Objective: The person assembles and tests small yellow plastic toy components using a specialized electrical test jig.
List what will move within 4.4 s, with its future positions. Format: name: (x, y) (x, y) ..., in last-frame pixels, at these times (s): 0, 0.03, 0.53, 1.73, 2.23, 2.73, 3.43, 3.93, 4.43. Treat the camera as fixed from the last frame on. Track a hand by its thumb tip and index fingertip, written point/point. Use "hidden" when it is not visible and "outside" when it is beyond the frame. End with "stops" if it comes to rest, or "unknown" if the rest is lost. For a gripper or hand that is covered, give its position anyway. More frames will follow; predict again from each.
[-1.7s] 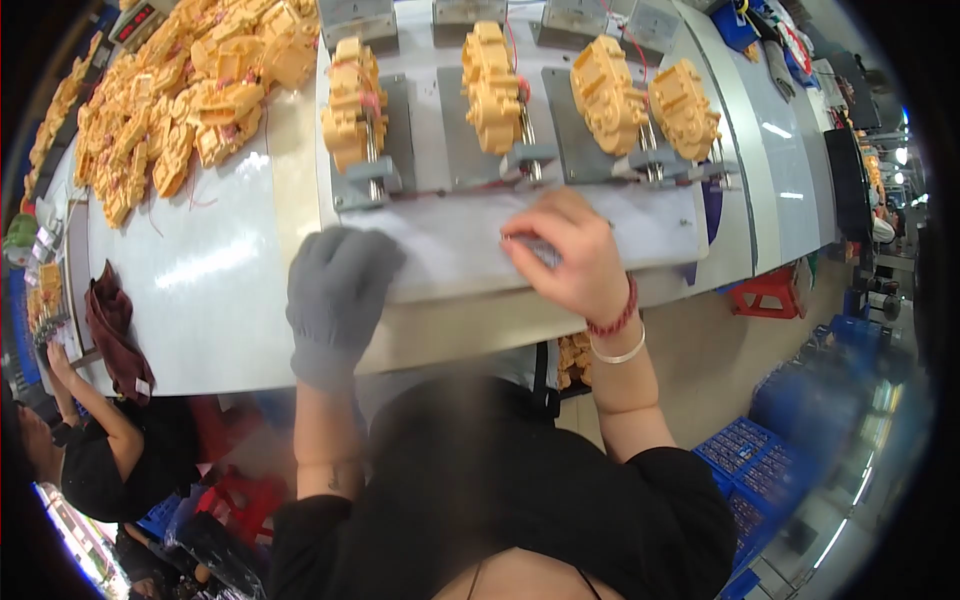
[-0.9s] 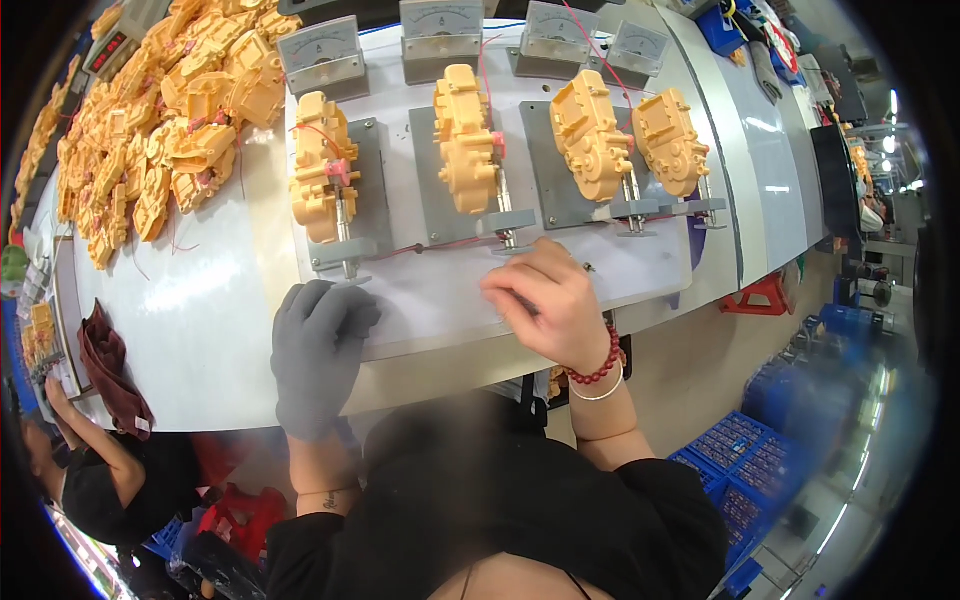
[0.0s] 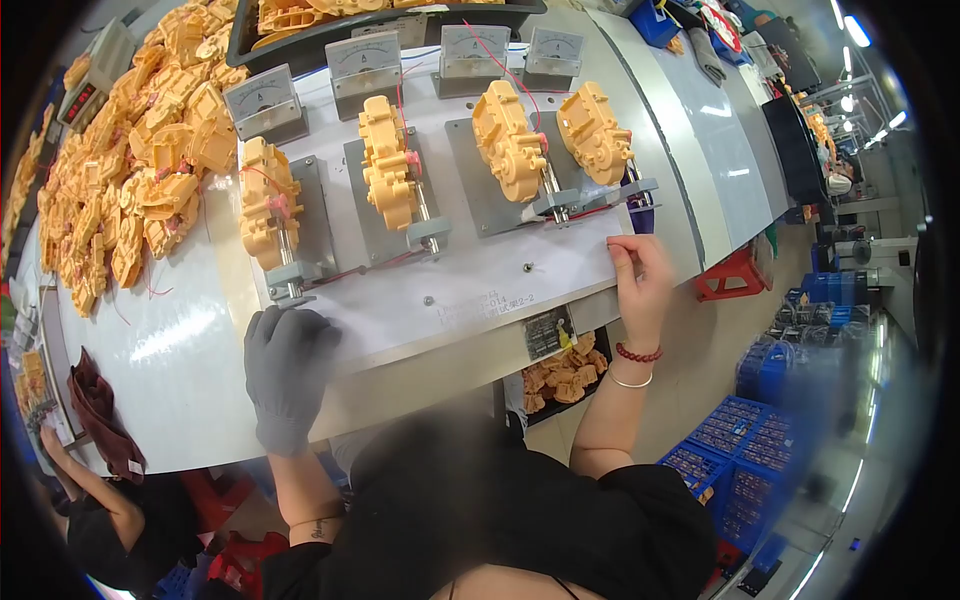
left hand: (323, 333)/(311, 326) (323, 333)/(311, 326) (327, 333)/(314, 330) (328, 328)/(316, 334) (340, 328)/(324, 328) (339, 336)/(334, 332) (349, 331)/(335, 328) (345, 334)/(339, 316) (341, 326)/(331, 316)
right hand: (616, 246)/(613, 241) (616, 245)/(612, 241) (610, 244)/(612, 239) outside (447, 521)/(458, 505) (443, 308)/(449, 304) (464, 289)/(460, 280) stops

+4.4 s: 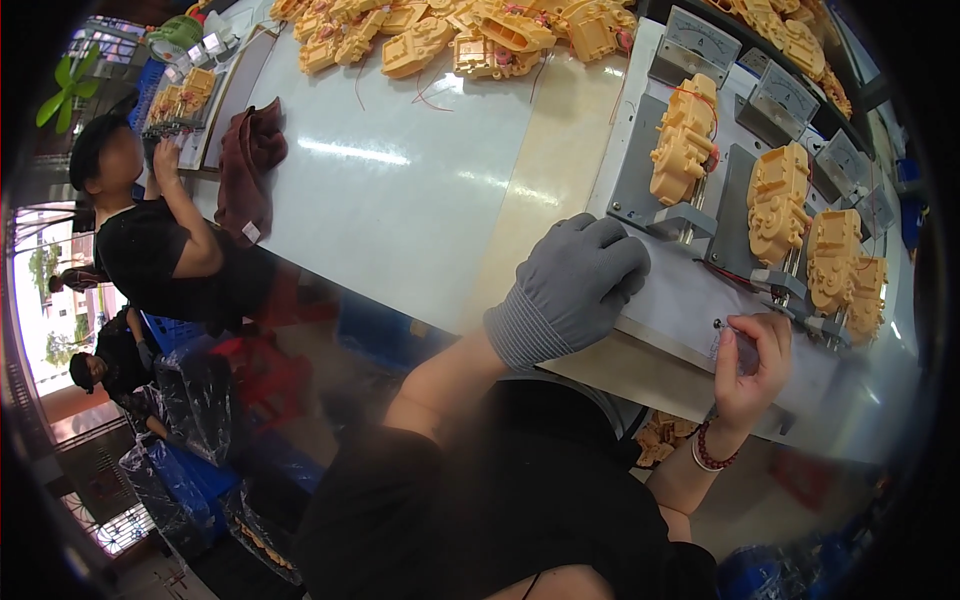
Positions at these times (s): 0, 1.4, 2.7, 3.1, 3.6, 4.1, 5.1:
yellow plastic toy gearbox: (684, 139) (703, 99) hidden hidden hidden hidden hidden
left hand: (627, 279)/(631, 266) (720, 154)/(699, 113) (628, 269)/(621, 282) (627, 273)/(621, 281) (629, 271)/(619, 282) (630, 273)/(620, 272) (765, 258)/(771, 216)
right hand: (729, 335)/(735, 324) (623, 318)/(649, 267) (712, 330)/(720, 332) (712, 338)/(719, 337) (712, 335)/(718, 335) (711, 325)/(717, 323) (711, 354)/(749, 311)

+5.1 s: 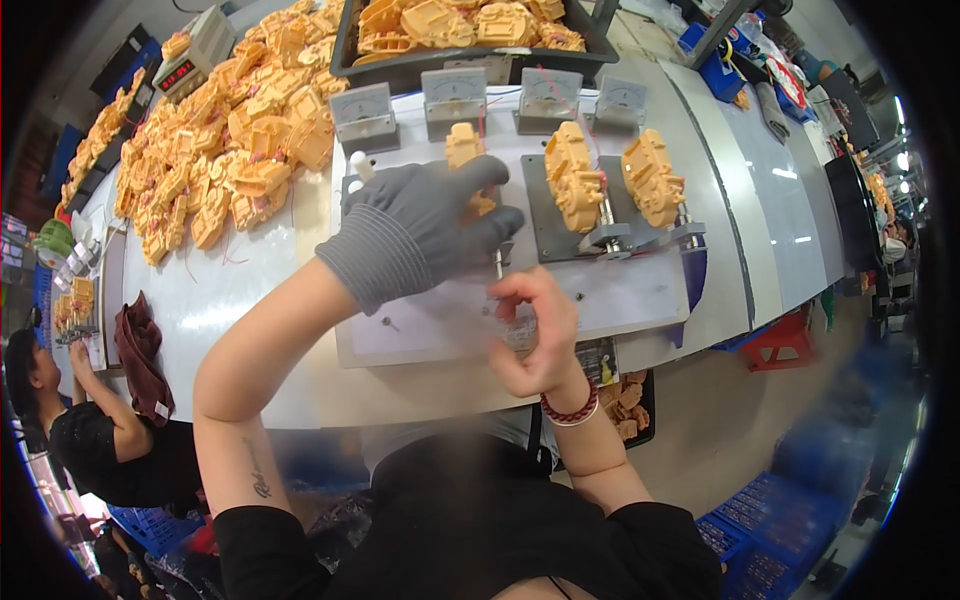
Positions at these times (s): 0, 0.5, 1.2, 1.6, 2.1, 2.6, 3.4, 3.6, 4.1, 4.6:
yellow plastic toy gearbox: (468, 165) (472, 97) hidden hidden hidden hidden hidden hidden hidden hidden
yellow plastic toy gearbox: (573, 175) (573, 175) (573, 175) (573, 175) (573, 175) (573, 175) (573, 175) (573, 175) (573, 175) (588, 136)
left hand: (490, 230)/(483, 193) (489, 95)/(475, 79) (392, 261)/(396, 203) (387, 323)/(387, 320) (389, 322)/(391, 319) (391, 319)/(391, 317) (390, 321)/(391, 318) (390, 321)/(391, 318) (371, 323)/(376, 316) (615, 162)/(585, 133)
right hand: (499, 335)/(497, 281) (492, 336)/(489, 282) (590, 297)/(593, 281) (588, 306)/(591, 300) (594, 305)/(595, 296) (591, 305)/(596, 295) (583, 295)/(594, 287) (583, 294)/(592, 287) (585, 297)/(601, 279) (583, 309)/(605, 270)

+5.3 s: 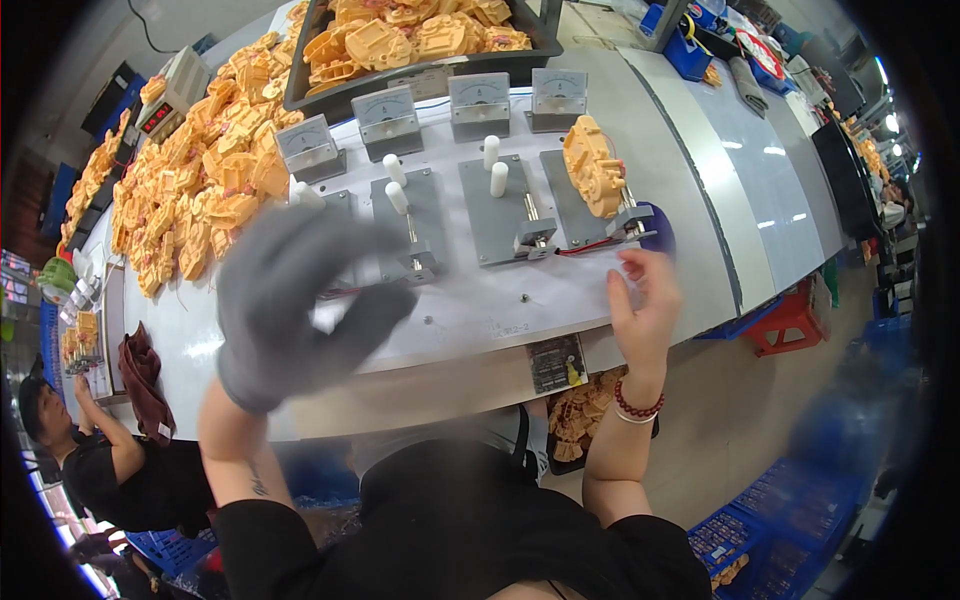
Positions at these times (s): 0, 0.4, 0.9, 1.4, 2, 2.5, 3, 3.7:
left hand: (394, 283)/(390, 244) (307, 317)/(307, 318) (305, 327)/(304, 322) stops
right hand: (620, 272)/(632, 257) (623, 276)/(628, 282) (625, 277)/(631, 284) (631, 284)/(633, 277) (626, 274)/(631, 270) (626, 273)/(630, 271) (621, 262)/(627, 261) (634, 274)/(634, 262)

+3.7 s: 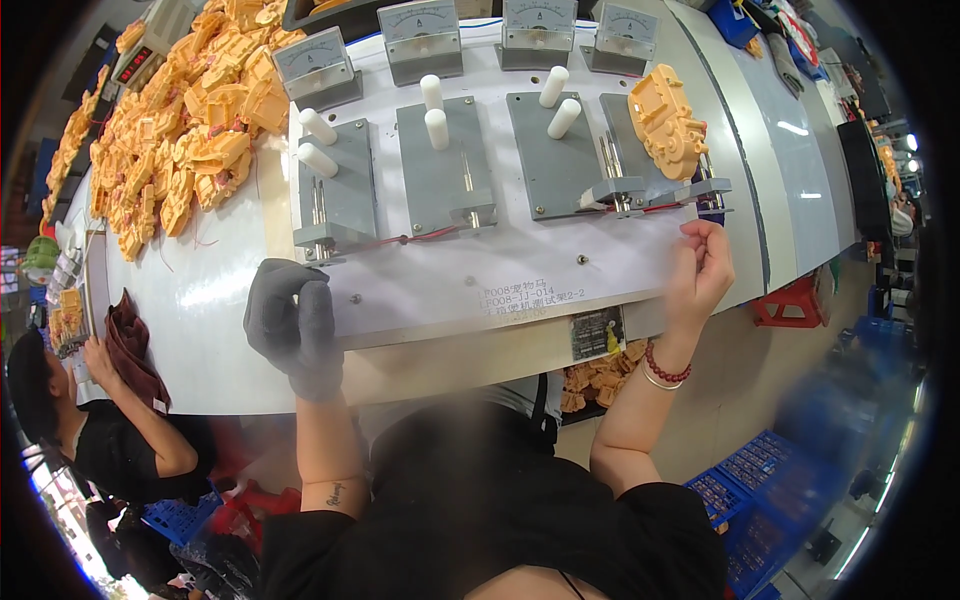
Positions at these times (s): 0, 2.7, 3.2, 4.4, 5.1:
yellow plastic toy gearbox: (667, 122) (338, 423) (379, 505) (402, 513) (402, 513)
black bin with plastic liner: hidden (345, 526) (345, 526) (362, 520) (376, 492)
left hand: (314, 287)/(314, 282) (322, 429)/(326, 427) (375, 518)/(383, 513) (401, 471)/(402, 476) (358, 444)/(362, 441)
right hand: (683, 242)/(685, 230) (736, 234)/(759, 220) (625, 239)/(644, 211) (730, 169)/(713, 165) (722, 164)/(700, 161)

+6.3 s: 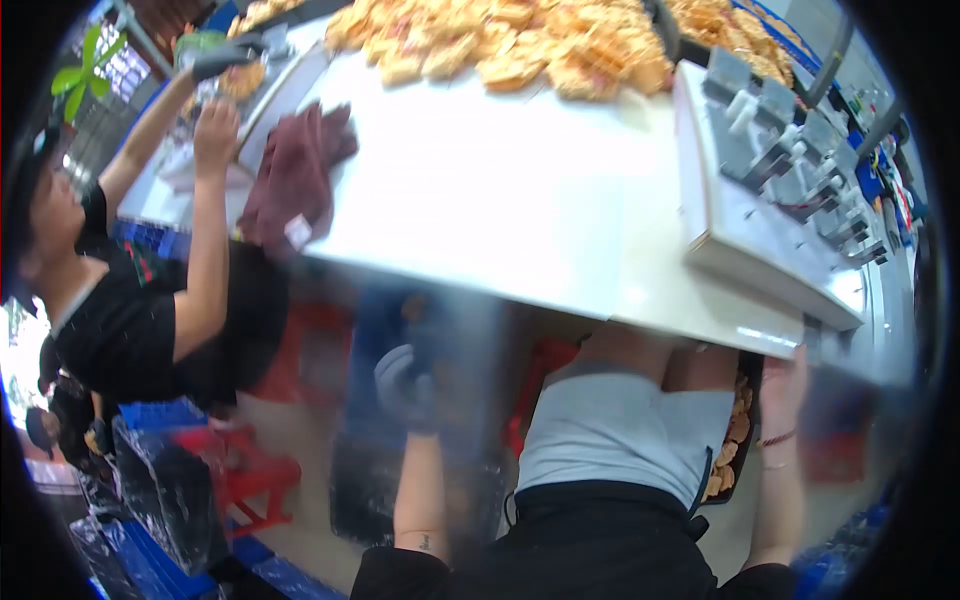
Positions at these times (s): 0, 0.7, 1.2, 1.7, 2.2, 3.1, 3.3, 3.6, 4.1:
yellow plastic toy gearbox: hidden (480, 121) (551, 167) (522, 231) (532, 203) (543, 206) (555, 218) (542, 209) (522, 161)
bunch of yellow plastic toy gearboxes: hidden (458, 78) (506, 106) (566, 109) stops
left hand: (421, 378)/(403, 359) (418, 44)/(388, 51) (487, 76)/(481, 61) (499, 86)/(478, 64) (560, 233)/(520, 186) (553, 238)/(533, 192) (570, 254)/(540, 200) (552, 244)/(521, 168) (475, 114)/(511, 120)
right hand: (801, 341)/(788, 334) (771, 374)/(753, 366) (781, 369)/(758, 360) (753, 404)/(738, 400) (626, 343)/(618, 287) (746, 230)/(762, 177) (746, 230)/(761, 181) (735, 232)/(750, 190) (740, 235)/(755, 197)

